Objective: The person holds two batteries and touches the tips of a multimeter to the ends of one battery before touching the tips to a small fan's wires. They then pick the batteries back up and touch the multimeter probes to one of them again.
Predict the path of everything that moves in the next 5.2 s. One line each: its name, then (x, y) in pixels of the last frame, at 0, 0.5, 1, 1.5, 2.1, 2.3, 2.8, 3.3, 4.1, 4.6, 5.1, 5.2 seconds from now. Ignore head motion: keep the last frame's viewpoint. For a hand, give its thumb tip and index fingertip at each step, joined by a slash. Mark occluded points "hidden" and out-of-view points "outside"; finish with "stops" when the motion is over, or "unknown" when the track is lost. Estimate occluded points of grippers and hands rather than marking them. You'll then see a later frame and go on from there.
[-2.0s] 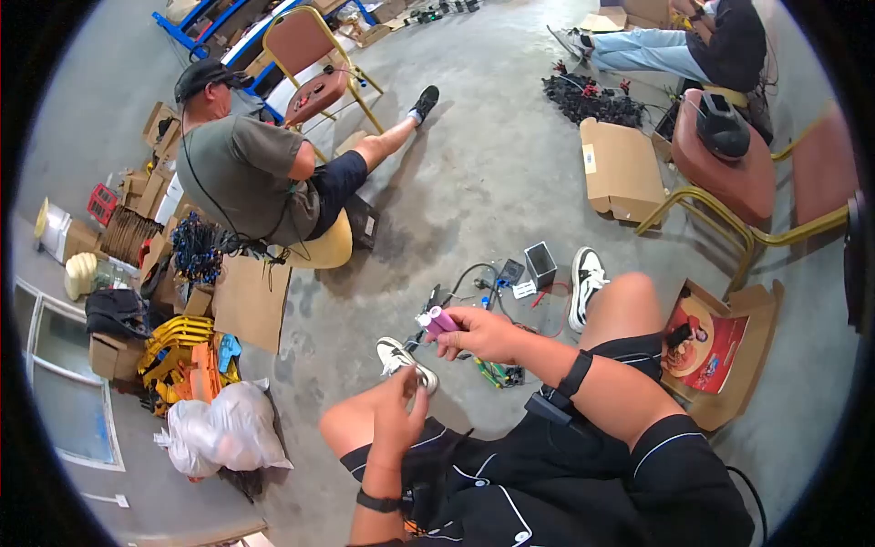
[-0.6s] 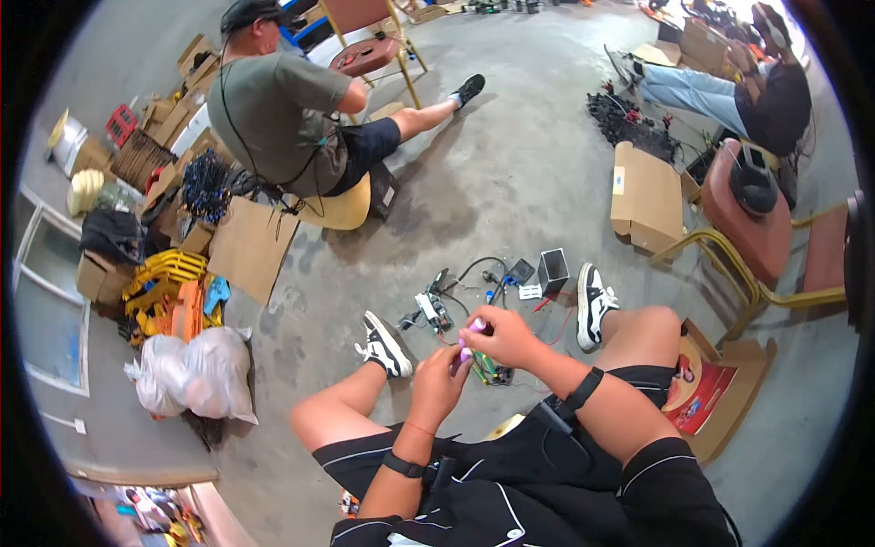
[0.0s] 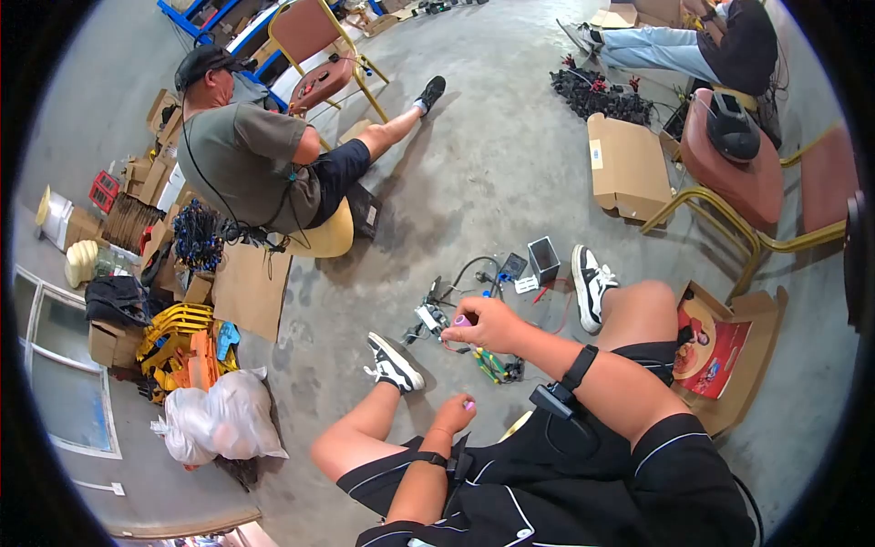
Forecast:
pink cylindrical battery: (462, 323) (446, 323) (446, 322) (455, 315) (465, 325) (466, 323) (465, 329) (465, 335) (459, 340) stops
right hand: (445, 337)/(464, 329) (437, 339)/(432, 324) (443, 324)/(430, 317) (454, 301)/(441, 304) (454, 311)/(442, 321) (456, 311)/(447, 322) (456, 322)/(452, 333) (445, 317)/(451, 335) (448, 359)/(457, 351) stops

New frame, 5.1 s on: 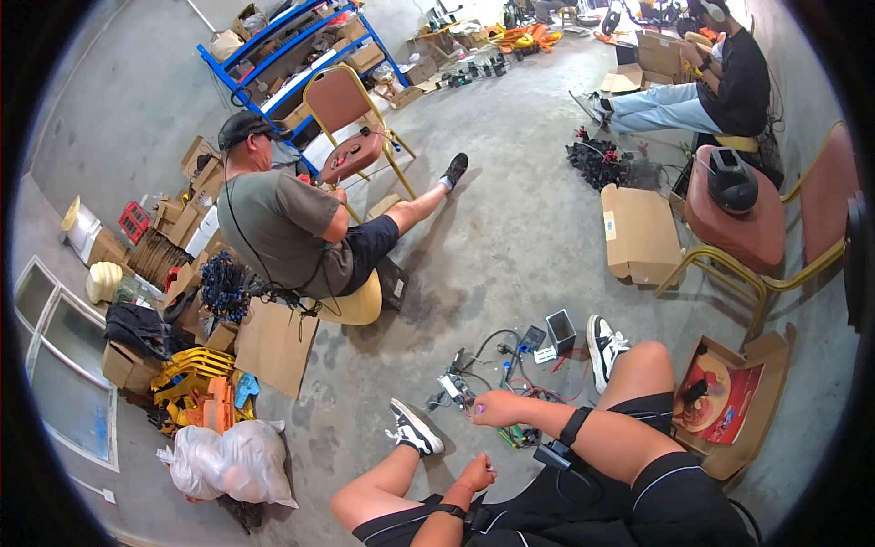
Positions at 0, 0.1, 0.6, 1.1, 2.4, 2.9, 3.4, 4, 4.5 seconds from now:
pink cylindrical battery: (480, 408) (480, 408) (491, 406) (504, 403) (496, 409) (502, 416) (503, 426) hidden hidden
left hand: (494, 473)/(487, 466) (495, 473)/(487, 466) (509, 466)/(503, 458) (513, 462)/(505, 455) (506, 457)/(497, 455) (496, 436)/(487, 439) (496, 431)/(497, 436) (490, 431)/(497, 427) (495, 434)/(499, 428)
right hand: (472, 422)/(479, 414) (472, 422)/(479, 413) (484, 421)/(491, 414) (496, 417)/(502, 408) (490, 420)/(497, 413) (500, 430)/(503, 415) (509, 438)/(502, 427) (510, 426)/(501, 422) (512, 424)/(509, 422)

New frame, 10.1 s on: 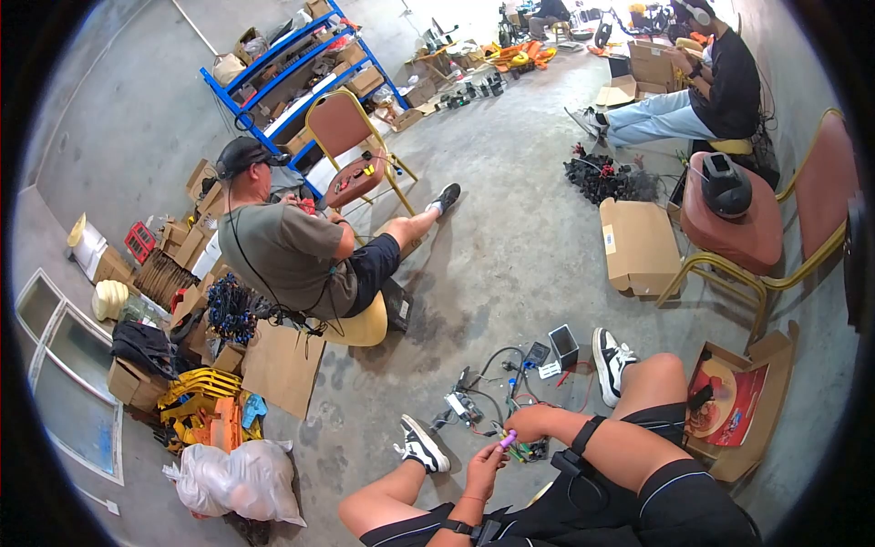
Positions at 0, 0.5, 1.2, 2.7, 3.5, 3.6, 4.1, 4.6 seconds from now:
left hand: (499, 448)/(504, 443) (502, 449)/(505, 445) (504, 449)/(506, 446) (499, 447)/(501, 445) (490, 453)/(494, 451) (489, 453)/(494, 453) (490, 451)/(496, 456) (450, 426)/(455, 430)

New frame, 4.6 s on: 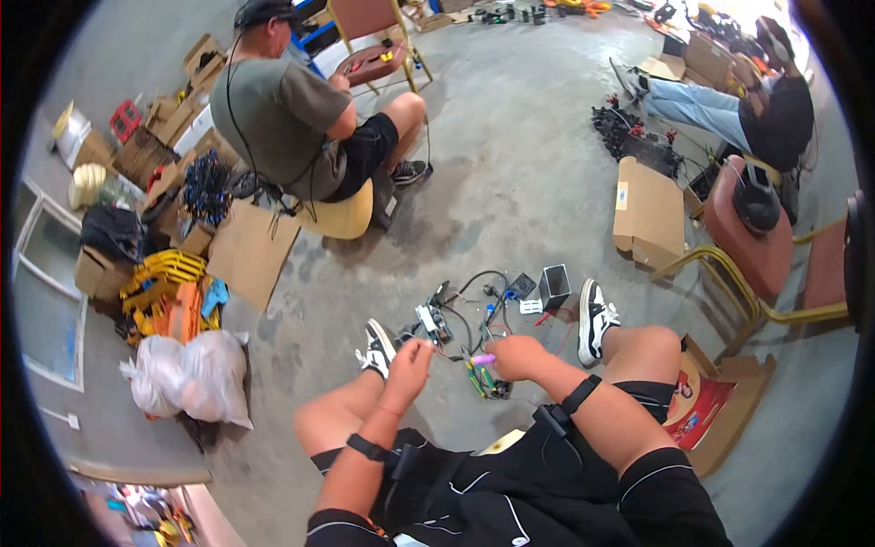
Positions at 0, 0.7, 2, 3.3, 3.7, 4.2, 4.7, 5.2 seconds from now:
pink cylindrical battery: (483, 360) (455, 322) (356, 291) (388, 303) (392, 302) (393, 302) (388, 298) (395, 301)
pink cylindrical battery: hidden (469, 327) (367, 287) (399, 304) (403, 301) (401, 295) (394, 292) (401, 297)
black multimeter probe: hidden hidden hidden hidden hidden (501, 344) (478, 331) (477, 324)
left hand: (430, 347)/(433, 352) (463, 322)/(470, 313) (363, 283)/(365, 278) (398, 300)/(397, 297) (403, 299)/(403, 295) (403, 297)/(404, 290) (394, 295)/(395, 288) (402, 300)/(401, 292)
right hand: (496, 365)/(493, 357) (458, 340)/(457, 335) (529, 367)/(533, 369) (519, 337)/(520, 334) (511, 340)/(512, 342) (513, 348)/(506, 340) (478, 338)/(488, 335) (479, 333)/(479, 325)

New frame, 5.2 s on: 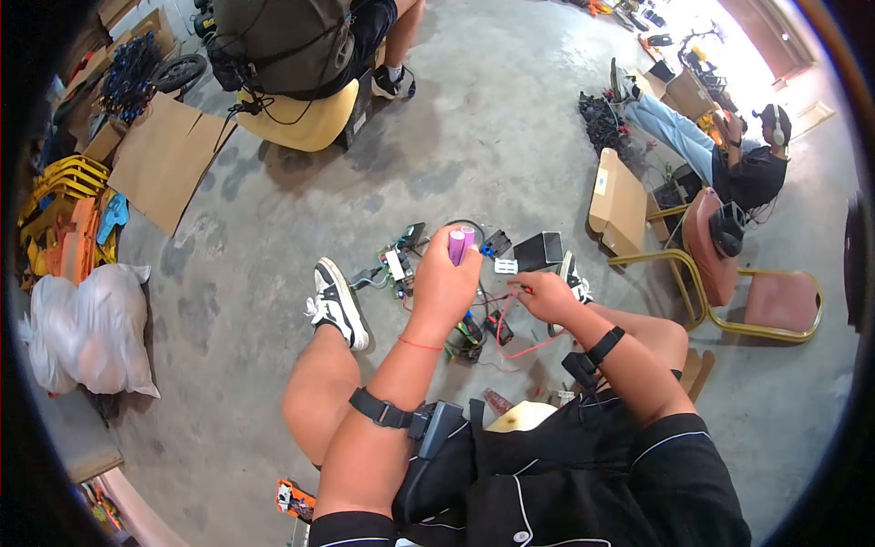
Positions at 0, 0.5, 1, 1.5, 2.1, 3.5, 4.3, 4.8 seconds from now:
pink cylindrical battery: (457, 246) (453, 237) (473, 220) (482, 219) (496, 224) (435, 219) (479, 240) (458, 230)
pink cylindrical battery: (468, 241) (465, 228) (486, 213) (495, 212) (507, 229) (444, 212) (488, 234) (468, 224)
red and black multimeter: (499, 328) (499, 328) (505, 333) (527, 339) (559, 302) (481, 312) (458, 309) (458, 309)
red multimeter probe: (520, 289) (567, 261) (719, 236) (797, 257) (834, 259) (630, 216) (514, 248) (484, 205)
black multimeter probe: (513, 284) (539, 273) (663, 240) (807, 217) hidden (599, 236) (504, 221) hidden
left hand: (476, 246)/(463, 234) (473, 237)/(464, 224) (490, 222)/(482, 208) (502, 221)/(493, 208) (523, 237)/(510, 226) (475, 216)/(469, 206) (511, 237)/(506, 245) (491, 221)/(488, 228)
right hand: (517, 295)/(513, 286) (543, 262)/(551, 259) (677, 223)/(682, 221) (835, 208)/(824, 192) unknown

